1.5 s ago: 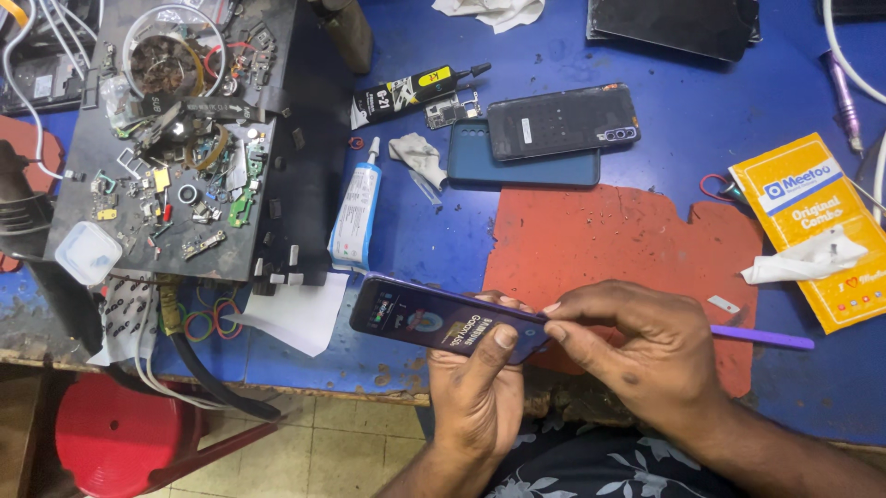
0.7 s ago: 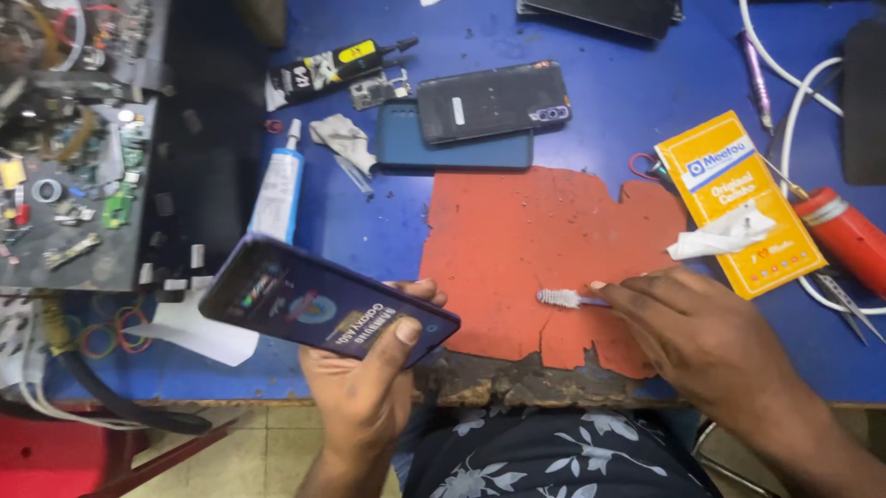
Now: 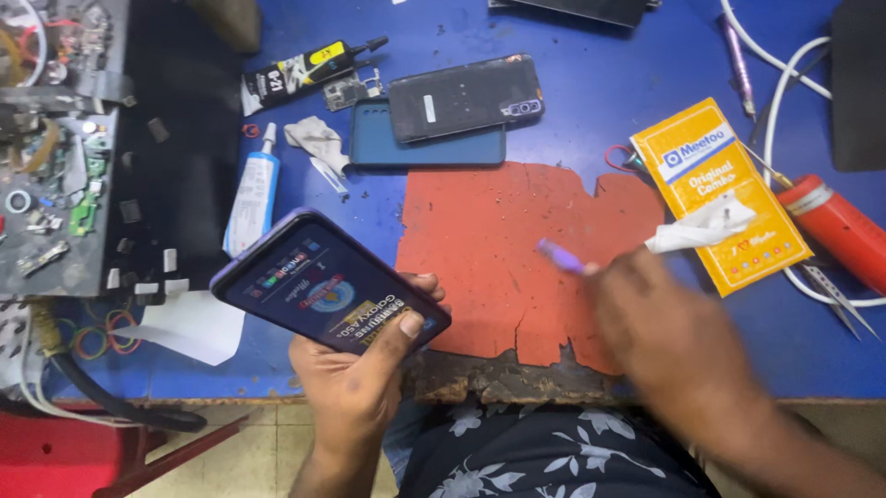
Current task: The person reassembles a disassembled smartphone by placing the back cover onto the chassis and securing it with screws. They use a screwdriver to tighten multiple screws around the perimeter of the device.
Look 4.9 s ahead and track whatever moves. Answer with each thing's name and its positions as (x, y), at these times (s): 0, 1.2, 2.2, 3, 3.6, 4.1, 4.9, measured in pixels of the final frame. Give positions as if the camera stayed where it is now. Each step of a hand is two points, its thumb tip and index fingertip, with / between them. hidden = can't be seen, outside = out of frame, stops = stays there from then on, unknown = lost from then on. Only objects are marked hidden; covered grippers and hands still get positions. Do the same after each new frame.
purple smartphone chassis: (332, 288) (541, 292) (520, 309) (522, 301) (531, 303) (533, 305) (540, 298)
purple toothbrush: (570, 261) (720, 309) stops
white cleaning wipe: (700, 225) (688, 225) (628, 316) (481, 341) (631, 247) (783, 194) (690, 180)
left hand: (410, 313)/(401, 283) (510, 316)/(516, 248) (470, 363)/(445, 264) (467, 358)/(446, 263) (474, 356)/(454, 263) (477, 352)/(456, 269) (466, 155)/(472, 69)
right hand: (585, 320)/(581, 296) (692, 259)/(699, 237) (635, 331)/(643, 320) (503, 371)/(479, 341) (636, 261)/(635, 245) (825, 207)/(845, 182) (749, 153)/(723, 129)

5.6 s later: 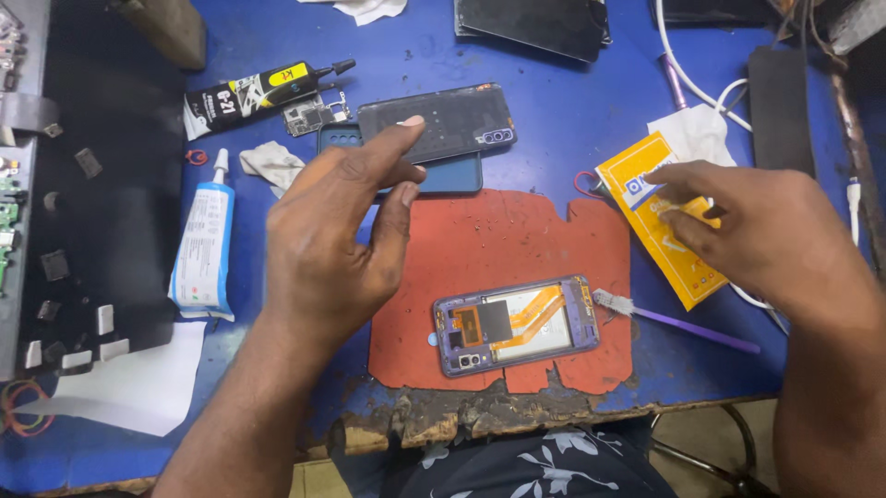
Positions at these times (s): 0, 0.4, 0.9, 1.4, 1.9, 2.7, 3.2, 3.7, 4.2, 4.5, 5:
teal precision screwdriver: hidden hidden (682, 149) (577, 198) (569, 205) (542, 260) (541, 262) (536, 269) (539, 273) (498, 298) (499, 286)
yellow Meetoo packet: (664, 221) (675, 283) (650, 219) stops
left hand: (403, 181)/(409, 128) (400, 177)/(402, 127) (395, 178)/(389, 127) (393, 179)/(387, 128) (393, 184)/(386, 133) (432, 291)/(432, 288) (442, 303)/(435, 298) (447, 306)/(442, 299) (445, 306)/(441, 300) (443, 305)/(438, 300) (427, 257)/(410, 258)
right hand: (674, 201)/(669, 165) (608, 199)/(612, 180) (734, 100)/(680, 107) (578, 199)/(601, 158) (565, 211)/(587, 168) (545, 268)/(562, 223) (545, 271)/(561, 225) (542, 278)/(557, 233) (545, 283)/(560, 241) (518, 306)/(513, 278) (503, 315)/(499, 284)

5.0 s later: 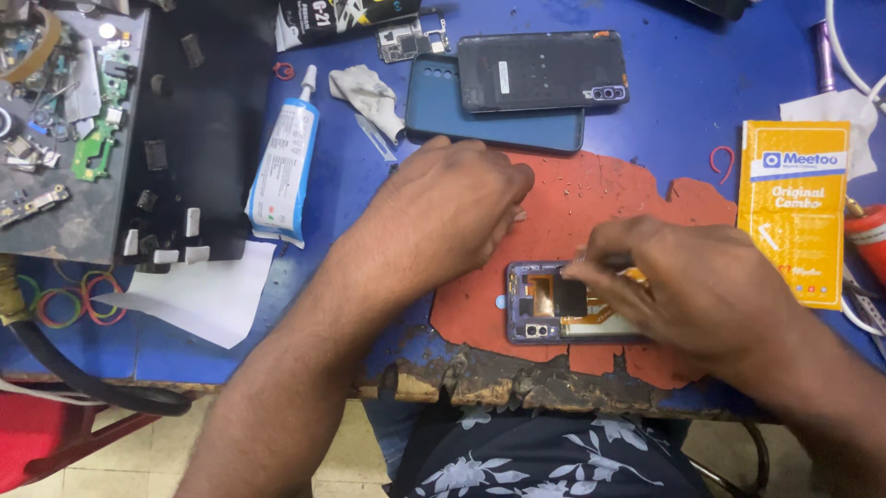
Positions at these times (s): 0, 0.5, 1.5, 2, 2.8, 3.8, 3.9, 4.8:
teal precision screwdriver: (581, 255) (581, 261) (684, 175) (657, 191) (661, 178) (646, 298) (645, 299) (608, 307)
left hand: (515, 209)/(495, 207) (510, 285)/(498, 255) (492, 268)/(495, 258) (496, 275)/(500, 259) stops
right hand: (580, 287)/(581, 252) (578, 293)/(576, 260) (654, 182)/(708, 139) (636, 207)/(678, 168) (640, 188)/(686, 155) (631, 314)/(677, 283) (632, 316)/(676, 285) (588, 372)/(586, 328)

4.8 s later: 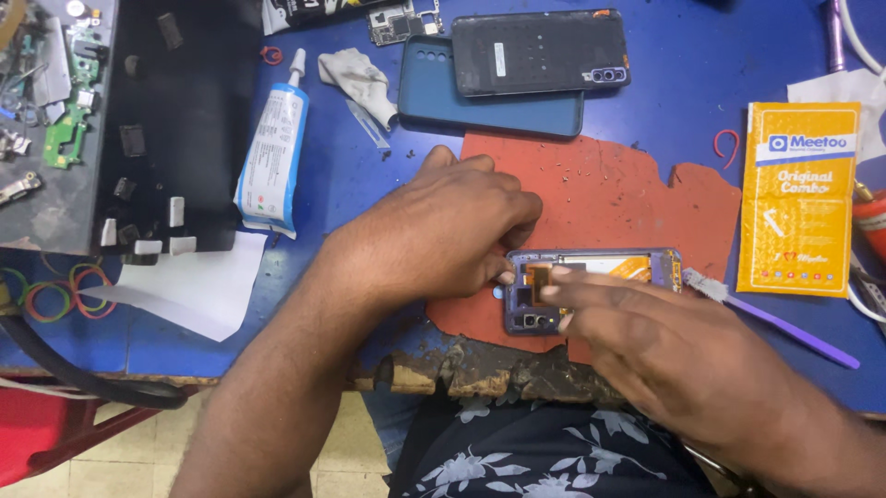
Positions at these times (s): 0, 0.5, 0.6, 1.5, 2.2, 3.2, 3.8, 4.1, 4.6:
teal precision screwdriver: (610, 296) (588, 301) (583, 302) hidden hidden (698, 144) (696, 261) (633, 347) (623, 350)
left hand: (496, 265)/(497, 252) (539, 304)/(536, 227) (532, 298)/(543, 221) (530, 297)/(540, 226) (536, 295)/(539, 225) (506, 305)/(550, 234) (514, 306)/(538, 246) stops
right hand: (589, 364)/(588, 318) (591, 340)/(604, 313) (582, 343)/(586, 307) (586, 359)/(584, 319) (592, 364)/(574, 317) (673, 157)/(739, 106) (672, 266)/(733, 235) (620, 354)/(673, 345) (607, 361)/(643, 356)

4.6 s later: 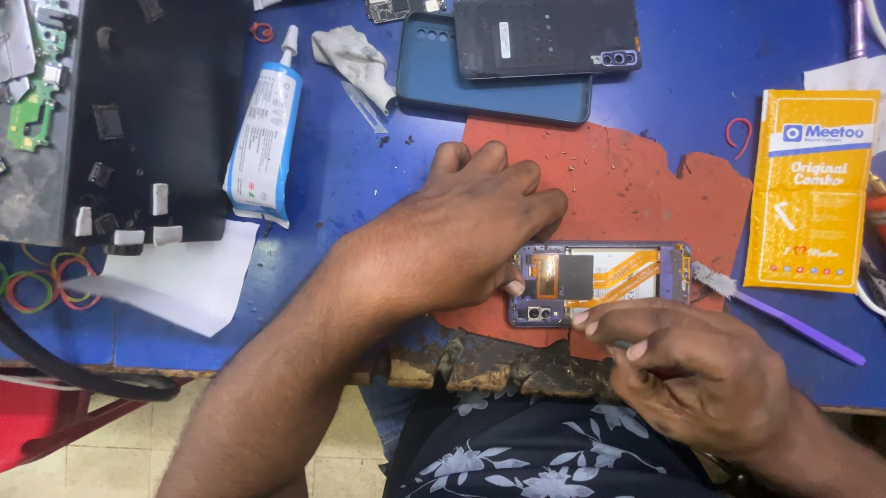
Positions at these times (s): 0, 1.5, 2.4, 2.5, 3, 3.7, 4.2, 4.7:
purple smartphone chassis: (599, 284) (597, 284) (597, 288) (596, 288) (587, 288) (584, 287) (553, 300) (539, 304)
teal precision screwdriver: (623, 344) (584, 334) (712, 154) (720, 156) (621, 219) (609, 218) (545, 248) hidden
left hand: (517, 297)/(541, 234) (515, 292)/(538, 238) (505, 283)/(529, 236) (506, 277)/(526, 237) (500, 288)/(499, 235) (506, 281)/(506, 239) (497, 284)/(472, 249) (491, 274)/(477, 236)
right hand: (607, 355)/(644, 351) (582, 369)/(583, 340) (684, 162)/(756, 126) (691, 159)/(763, 127) (601, 238)/(648, 184) (595, 237)/(635, 187) (554, 284)/(570, 266) (533, 278)/(520, 247)

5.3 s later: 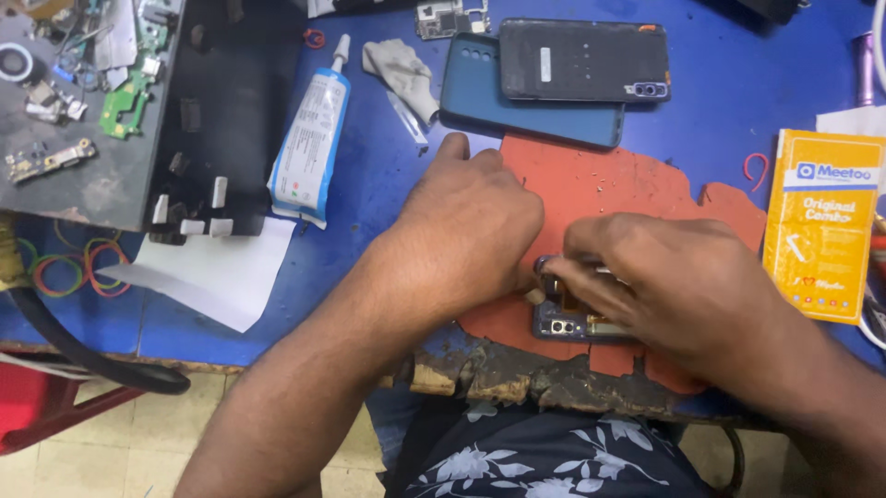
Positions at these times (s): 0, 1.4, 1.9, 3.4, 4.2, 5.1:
purple smartphone chassis: (570, 313) (618, 299) (609, 291) stops
teal precision screwdriver: hidden (690, 153) (652, 319) (630, 317) (557, 341) hidden
left hand: (525, 281)/(495, 244) (524, 294)/(486, 249) (530, 268)/(530, 225) (524, 261)/(537, 226) (524, 264)/(539, 225) (523, 278)/(537, 227)
right hand: (579, 286)/(601, 281) (660, 160)/(723, 121) (634, 333)/(689, 301) (609, 335)/(658, 300) (565, 387)/(555, 350) (590, 407)/(550, 377)

